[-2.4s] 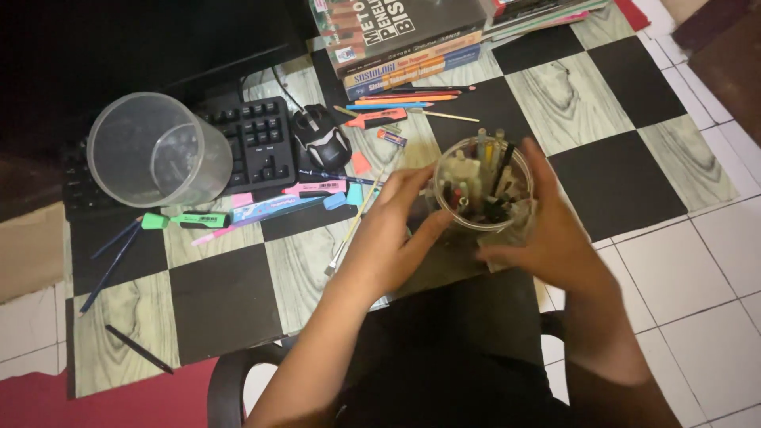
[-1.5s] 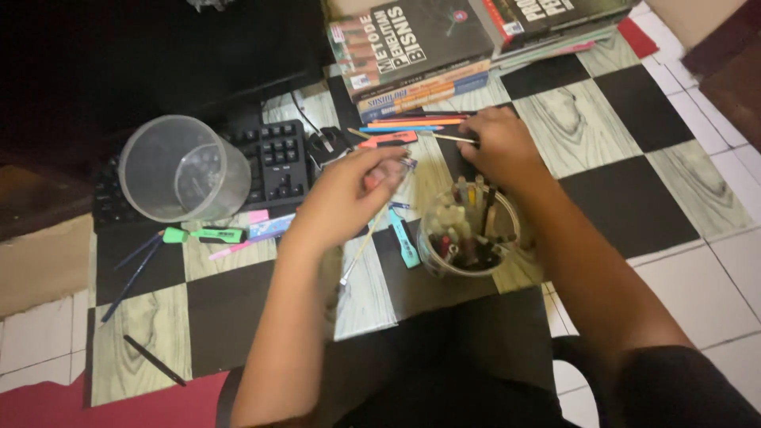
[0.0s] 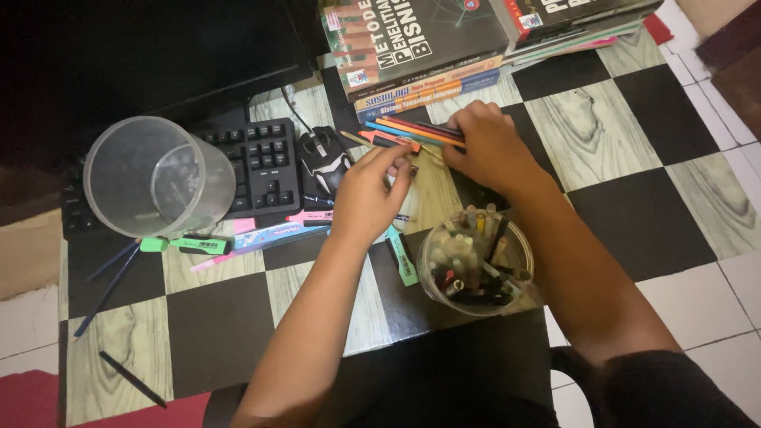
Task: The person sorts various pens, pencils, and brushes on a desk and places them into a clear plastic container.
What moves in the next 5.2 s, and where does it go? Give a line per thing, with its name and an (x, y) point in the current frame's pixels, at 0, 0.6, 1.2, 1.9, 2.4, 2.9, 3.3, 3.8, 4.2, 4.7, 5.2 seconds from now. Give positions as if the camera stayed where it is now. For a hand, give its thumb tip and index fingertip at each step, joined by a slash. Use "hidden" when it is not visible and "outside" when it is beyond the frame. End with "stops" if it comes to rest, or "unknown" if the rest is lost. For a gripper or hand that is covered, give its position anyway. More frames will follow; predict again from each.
black pencil: (428, 128) (477, 147) (602, 194) hidden hidden hidden hidden hidden hidden hidden hidden
red pencil: (438, 127) (504, 117) (689, 89) (737, 325) outside outside (751, 278) (723, 284) (700, 289) (735, 286) (719, 279)
thin yellow paintbrush: (430, 155) (493, 144) (615, 124) (594, 273) (640, 245) (646, 257) (632, 252) (620, 252) (608, 258) (631, 259) (622, 265)
light blue pencil: (402, 133) (403, 134) (414, 193) stops
orange pencil: (419, 132) (412, 135) (463, 220) stops
left hand: (408, 168)/(412, 149) (405, 168)/(409, 146) (429, 165)/(435, 141) (474, 224)/(478, 198) (466, 248)/(480, 220) (464, 225)/(457, 216) (464, 219)/(459, 208) (477, 225)/(478, 214) (466, 219)/(470, 203) (559, 270)/(576, 247) (560, 281)/(571, 251)
right hand: (449, 147)/(454, 128) (441, 153)/(452, 145) (607, 136)/(583, 140) (576, 250)/(539, 246) (614, 230)/(600, 219) (618, 240)/(606, 235) (612, 239)/(587, 243) (605, 242)/(581, 244) (595, 245)/(572, 247) (619, 243)/(595, 244) (613, 249)/(582, 254)

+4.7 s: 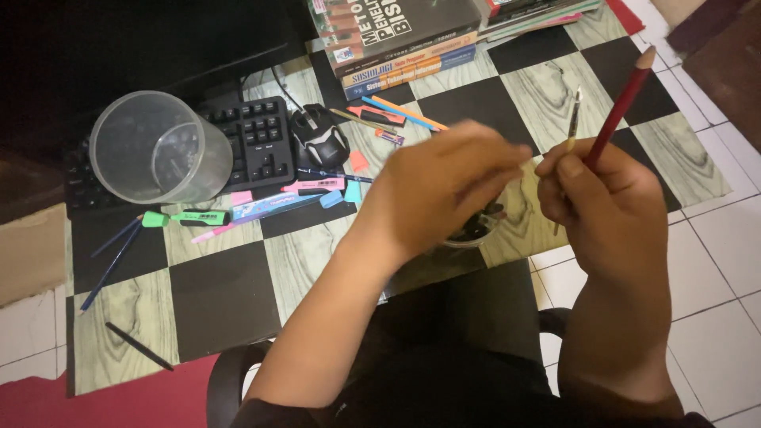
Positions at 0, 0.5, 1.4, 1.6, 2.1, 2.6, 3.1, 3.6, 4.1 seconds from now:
red pencil: (615, 119) (597, 113) (744, 154) (744, 151) (527, 149) (583, 118) (493, 183) (547, 179) (502, 83)
thin yellow paintbrush: (567, 155) (560, 159) (630, 173) (617, 168) (488, 191) (485, 167) stops
left hand: (511, 177)/(523, 151) (511, 184)/(520, 159) (497, 210)/(499, 193) (503, 215)/(505, 199) (473, 186)/(481, 158) (458, 172)/(468, 144) (462, 170)/(466, 144) (427, 166)/(427, 153) (339, 119)/(341, 124)
right hand: (569, 162)/(549, 166) (563, 166)/(538, 175) (746, 148)/(664, 181) (704, 137)/(639, 173) (517, 154)/(510, 156) (573, 151)/(545, 138) (521, 210)/(501, 188) (626, 195)/(600, 169) outside/(710, 26)

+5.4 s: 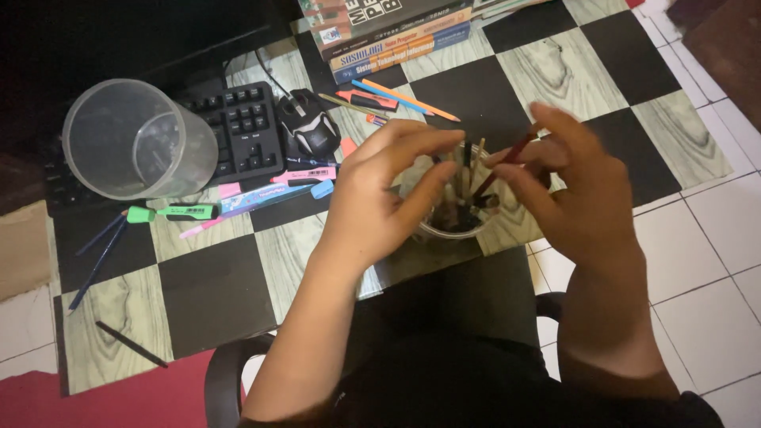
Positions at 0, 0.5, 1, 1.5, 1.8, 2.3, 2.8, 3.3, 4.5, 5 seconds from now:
red pencil: (504, 164) (477, 185) hidden hidden hidden hidden hidden hidden hidden hidden
light blue pencil: (390, 97) (390, 97) (390, 97) (369, 72) (393, 56) (408, 62) (302, 90) (333, 106) hidden hidden
orange pencil: (411, 101) (411, 101) (399, 100) (405, 96) (418, 89) (465, 116) (600, 39) (604, 107) (525, 181) (483, 185)
left hand: (451, 170)/(456, 135) (435, 169)/(442, 139) (384, 114)/(387, 98) (378, 101)/(379, 89) (361, 91)/(363, 79) (427, 134)/(431, 63) (380, 121)/(375, 93) (416, 142)/(414, 115) (441, 199)/(451, 175) (426, 212)/(422, 196)
right hand: (508, 171)/(546, 103) (494, 168)/(486, 149) (422, 122)/(425, 98) (421, 110)/(428, 102) (439, 105)/(443, 95) (521, 153)/(514, 136) (587, 112)/(563, 126) (546, 148)/(535, 131) (504, 193)/(474, 177) (472, 202)/(514, 137)

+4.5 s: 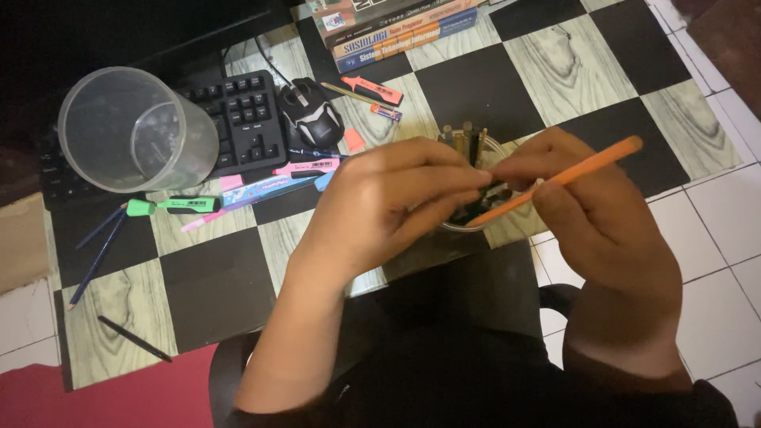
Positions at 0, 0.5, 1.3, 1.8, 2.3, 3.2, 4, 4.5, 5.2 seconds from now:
clear plastic container filled with pens: (473, 184) (473, 184) (473, 184) (473, 184) (461, 184) (520, 138) (531, 128) stops
orange pencil: (556, 182) (509, 184) (465, 213) (465, 213) (465, 213) (535, 151) (549, 138) stops
thin yellow paintbrush: hidden hidden hidden hidden hidden (370, 163) (439, 206) (400, 197) (299, 230)
olive gold pencil: (356, 97) (356, 97) (356, 97) (356, 97) (356, 97) (356, 97) (356, 97) (356, 97) (329, 99)
small orange and blue lead case: (385, 113) (385, 113) (385, 113) (385, 113) (385, 113) (385, 113) (385, 113) (385, 113) (351, 115)
left hand: (465, 199)/(478, 175) (447, 211)/(443, 194) (440, 217)/(439, 198) (452, 244)/(433, 119) (450, 241)/(429, 120) (371, 197)/(359, 151) (399, 218)/(404, 197) (324, 219)/(329, 206) (247, 246)/(236, 213)
right hand: (530, 192)/(498, 175) (492, 200)/(543, 134) (493, 204)/(491, 185) (521, 183)/(519, 163) (522, 190)/(508, 169) (488, 195)/(539, 120) (461, 212)/(450, 181) (474, 186)/(466, 180) (362, 130)/(358, 111)

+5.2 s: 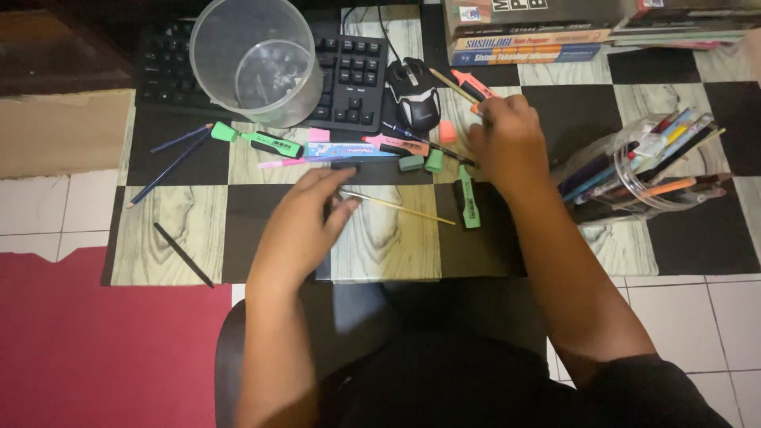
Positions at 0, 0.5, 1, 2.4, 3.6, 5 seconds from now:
olive gold pencil: (458, 89) (471, 119) (492, 105) outside hidden hidden
small orange and blue lead case: (479, 112) (494, 128) (508, 142) hidden hidden hidden
dark blue patterned pencil: (430, 144) (430, 144) (430, 144) (430, 144) (430, 144) (501, 148)
left hand: (354, 206)/(351, 172) (365, 199)/(365, 169) (389, 185)/(392, 160) (760, 175)/outside (697, 176)/(737, 149) (454, 179)/(463, 160)
right hand: (477, 129)/(481, 110) (486, 136)/(500, 129) (500, 150)/(506, 149) outside (733, 167)/(742, 155) (537, 186)/(539, 181)

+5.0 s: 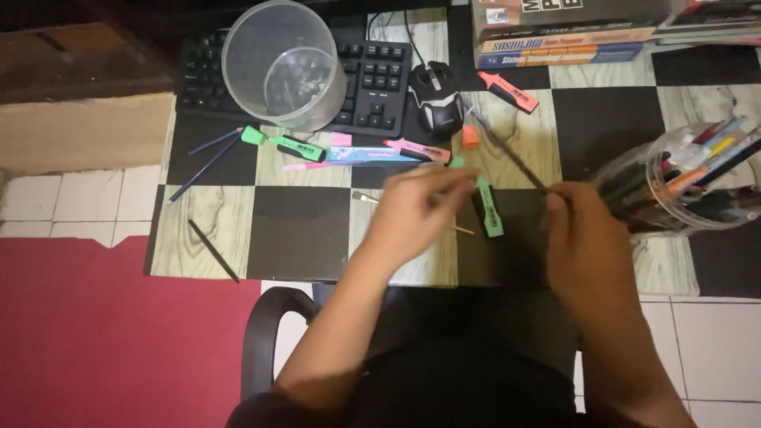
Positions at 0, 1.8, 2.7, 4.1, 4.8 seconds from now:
pink pen: (310, 166) (310, 166) (289, 157) (296, 123) (307, 150)
short dark blue pencil: (215, 141) (215, 141) (207, 136) (145, 140) (139, 212)
slim black pen: (213, 251) (213, 251) hidden hidden (187, 229)
left hand: (462, 189)/(472, 170) (504, 196)/(518, 176) (174, 166)/(162, 146) (132, 178)/(138, 171) (173, 264)/(139, 269)
right hand: (550, 199)/(553, 194) (578, 203)/(574, 186) (280, 182)/(270, 169) (283, 168)/(288, 159) (297, 202)/(298, 189)

